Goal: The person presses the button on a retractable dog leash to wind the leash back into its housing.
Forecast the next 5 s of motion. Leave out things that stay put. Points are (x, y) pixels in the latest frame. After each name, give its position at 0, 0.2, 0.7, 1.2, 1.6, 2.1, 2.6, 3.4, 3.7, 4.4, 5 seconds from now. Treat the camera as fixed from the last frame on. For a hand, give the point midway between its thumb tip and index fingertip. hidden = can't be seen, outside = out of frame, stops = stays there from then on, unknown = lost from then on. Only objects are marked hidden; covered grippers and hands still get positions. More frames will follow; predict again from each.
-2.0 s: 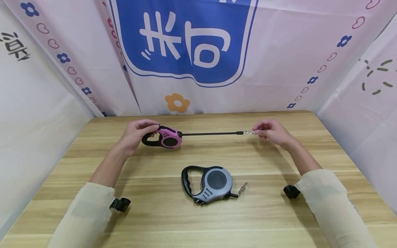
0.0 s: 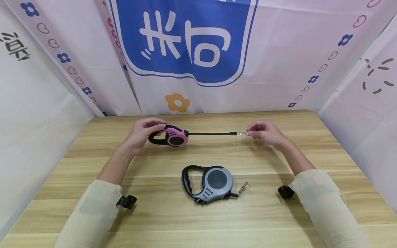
pink retractable dog leash: (172, 136) (173, 137) (175, 136) (177, 137) (178, 137) (178, 137) (180, 137) (181, 137) (181, 138) (184, 138) (186, 138)
left hand: (160, 125) (160, 125) (163, 124) (165, 125) (166, 125) (167, 124) (168, 125) (169, 126) (169, 126) (172, 127) (175, 127)
right hand: (243, 133) (243, 132) (241, 133) (238, 133) (237, 133) (234, 133) (232, 134) (228, 134) (227, 135) (224, 135) (221, 136)

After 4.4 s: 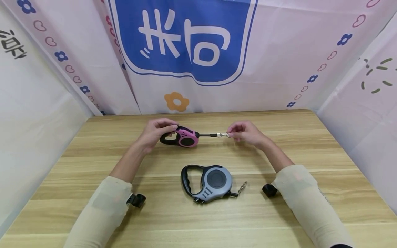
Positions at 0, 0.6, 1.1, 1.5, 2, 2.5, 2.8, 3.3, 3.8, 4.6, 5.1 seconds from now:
pink retractable dog leash: (183, 138) (185, 138) (186, 138) (187, 138) (188, 138) (190, 138) (191, 138) (194, 138) (196, 138) (202, 136) (203, 138)
left hand: (172, 126) (174, 126) (175, 127) (176, 127) (177, 127) (177, 126) (178, 126) (179, 125) (182, 126) (188, 126) (190, 130)
right hand: (223, 135) (220, 135) (219, 136) (217, 136) (216, 136) (217, 138) (217, 140) (216, 142) (223, 140) (234, 138) (237, 138)

